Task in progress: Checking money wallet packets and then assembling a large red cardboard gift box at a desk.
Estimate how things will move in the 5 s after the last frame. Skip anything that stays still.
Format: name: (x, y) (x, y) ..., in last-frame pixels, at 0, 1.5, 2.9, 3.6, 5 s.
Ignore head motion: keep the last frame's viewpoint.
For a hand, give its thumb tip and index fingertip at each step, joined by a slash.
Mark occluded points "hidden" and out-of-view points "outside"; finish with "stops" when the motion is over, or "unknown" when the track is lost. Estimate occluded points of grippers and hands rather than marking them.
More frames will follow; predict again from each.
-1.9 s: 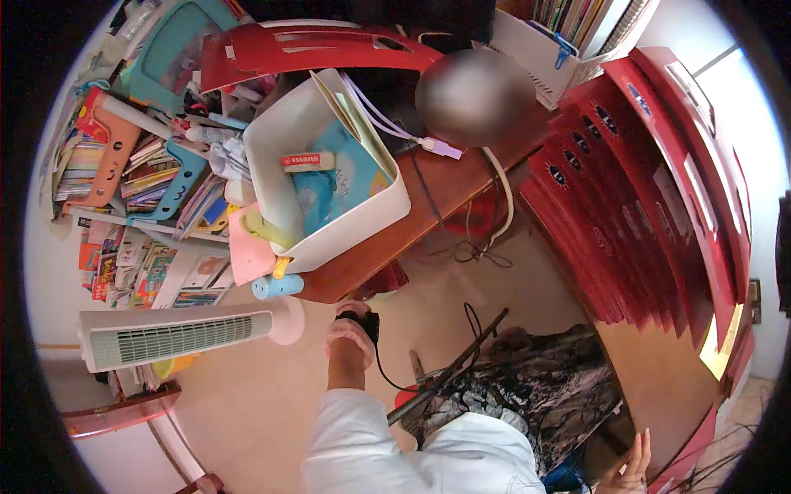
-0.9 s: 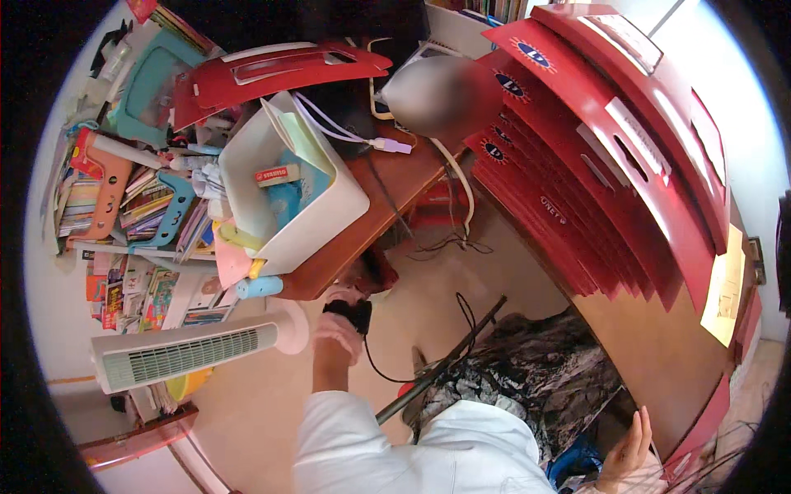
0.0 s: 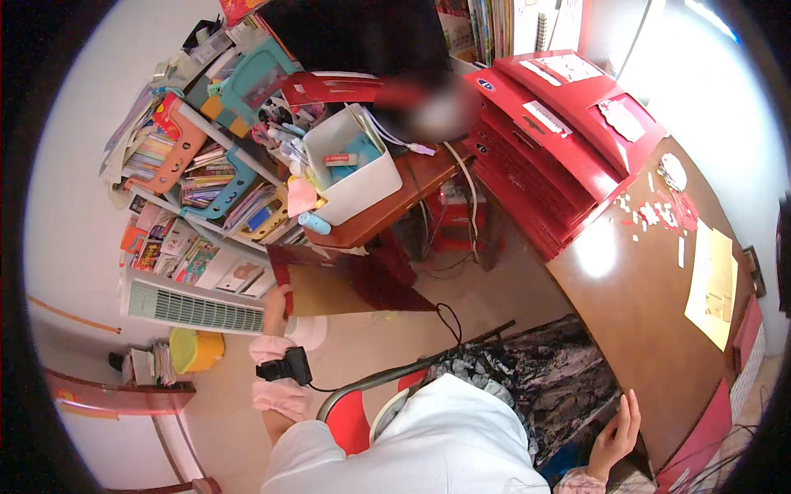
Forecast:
large red cardboard gift box: (340, 282) (344, 274) (226, 302) (76, 231) (670, 404)
left hand: (290, 285)/(293, 284) (281, 282)/(276, 281) (192, 317)/(186, 303) (213, 328)/(167, 282) (615, 371)/(636, 336)
right hand: (623, 414)/(626, 396) (621, 415)/(623, 398) (621, 413)/(622, 396) (615, 427)/(625, 417) (596, 463)/(639, 458)

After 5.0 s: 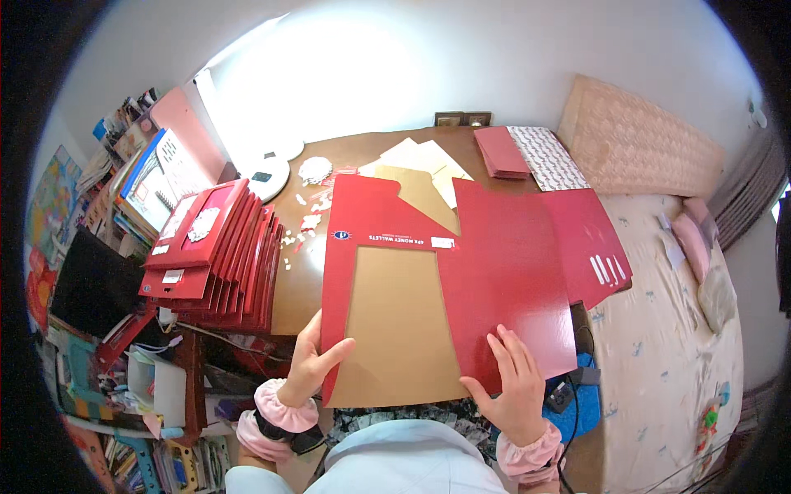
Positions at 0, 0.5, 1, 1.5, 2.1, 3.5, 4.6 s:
large red cardboard gift box: (445, 290) (432, 298) (584, 187) (545, 181) (549, 168) (513, 167) (467, 255)
left hand: (350, 340)/(348, 303) (356, 356)/(350, 302) (342, 263)/(329, 208) (375, 223)/(370, 195) (420, 232)/(387, 187) (399, 176)/(380, 150) (344, 255)/(337, 233)
right hand: (464, 382)/(494, 336) (486, 378)/(478, 345) (615, 326)/(613, 306) (621, 283)/(620, 268) (622, 278)/(624, 264) (556, 263)/(569, 238) (586, 262)/(638, 242)

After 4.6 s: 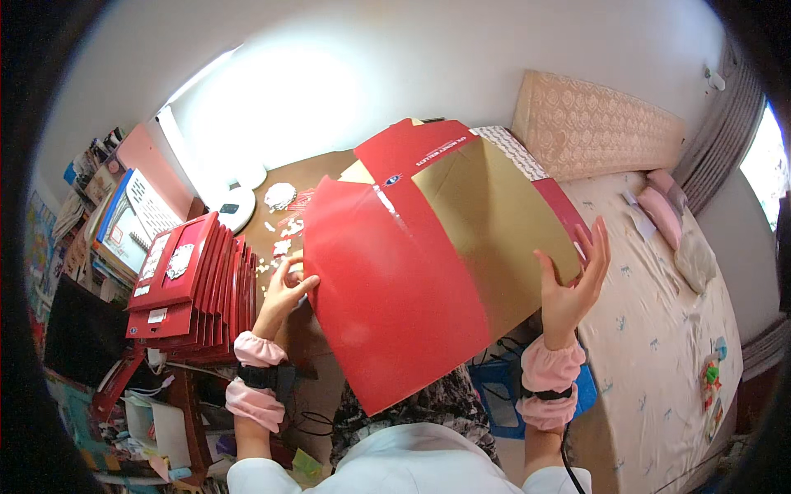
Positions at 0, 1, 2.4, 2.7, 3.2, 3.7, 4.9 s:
large red cardboard gift box: (433, 259) (393, 263) (417, 231) (432, 227) (435, 213) (401, 205) (426, 194)
left hand: (316, 276)/(306, 256) (297, 291)/(315, 285) (405, 272)/(370, 221) (410, 286)/(388, 240) (356, 284)/(331, 237) (301, 252)/(270, 223) (334, 233)/(278, 171)
right hand: (549, 248)/(597, 222) (493, 416)/(556, 368) (677, 217)/(605, 170) (503, 221)/(458, 151) (475, 196)/(465, 170) (504, 182)/(490, 157) (494, 160)/(484, 135)

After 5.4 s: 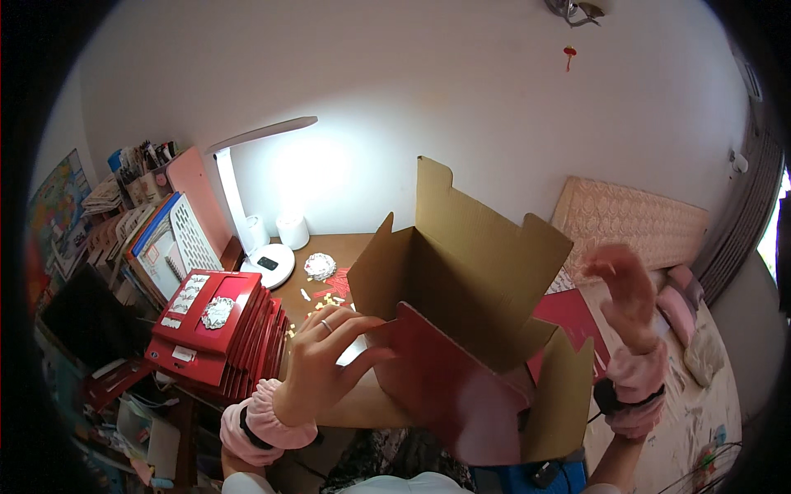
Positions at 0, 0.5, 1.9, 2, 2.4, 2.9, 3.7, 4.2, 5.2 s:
large red cardboard gift box: (467, 327) (443, 330) (458, 303) (463, 300) (474, 303) (487, 305) (465, 321) (452, 330) (453, 312)
left hand: (392, 353)/(379, 322) (367, 360)/(355, 332) (378, 340)/(361, 314) (383, 341)/(370, 313) (407, 342)/(396, 304) (422, 336)/(414, 286) (362, 349)/(363, 338) (346, 357)/(343, 354) (486, 381)/(485, 285)
right hand: (593, 299)/(596, 249) (562, 383)/(556, 369) (528, 315)/(517, 277) (528, 319)/(512, 294) (528, 327)/(508, 317) (528, 317)/(602, 237) (546, 355)/(517, 337) (522, 376)/(511, 343) (514, 370)/(504, 326)

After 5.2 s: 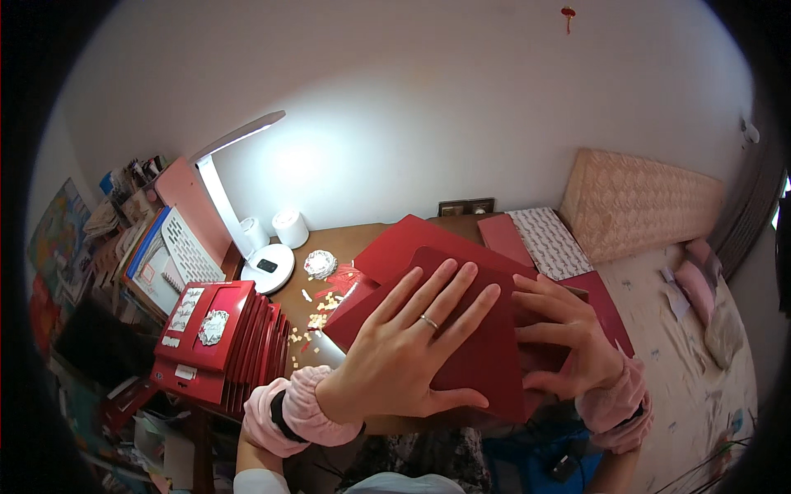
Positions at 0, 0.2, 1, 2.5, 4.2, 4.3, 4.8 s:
large red cardboard gift box: (451, 321) (448, 322) (447, 316) (454, 314) (403, 328) (404, 330) (387, 319)
left hand: (489, 399)/(486, 290) (483, 412)/(485, 293) (481, 401)/(481, 285) (473, 395)/(458, 304) (399, 434)/(319, 361) (392, 427)/(312, 355) (333, 378)/(282, 318)
right hand: (523, 382)/(510, 334) (523, 377)/(513, 325) (550, 289)/(530, 260) (576, 299)/(570, 259) (506, 370)/(504, 352) (505, 383)/(499, 363) (450, 406)/(457, 390)

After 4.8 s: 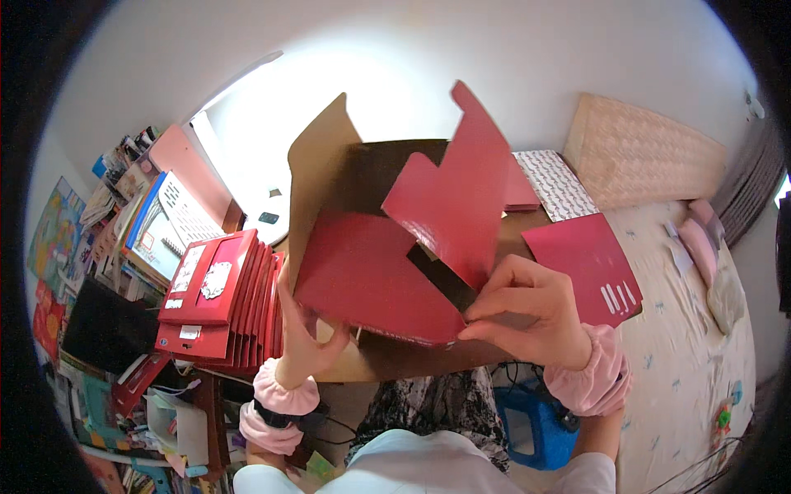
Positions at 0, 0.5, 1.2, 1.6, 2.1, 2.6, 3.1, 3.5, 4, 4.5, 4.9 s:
left hand: (343, 320)/(288, 258) (408, 362)/(410, 329) (372, 340)/(383, 294) (354, 335)/(358, 287) (372, 320)/(365, 284) (372, 331)/(356, 275) (372, 360)/(284, 281) (404, 341)/(354, 253) (417, 322)/(373, 238) (424, 351)/(399, 306) (425, 362)/(419, 327)
right hand: (469, 335)/(476, 317) (449, 325)/(448, 305) (473, 197)/(480, 145) (429, 218)/(473, 189) (425, 231)/(451, 199) (436, 232)/(439, 199) (443, 234)/(439, 198) (491, 251)/(487, 215) (554, 265)/(552, 249) (545, 251)/(547, 241) (536, 239)/(544, 234)

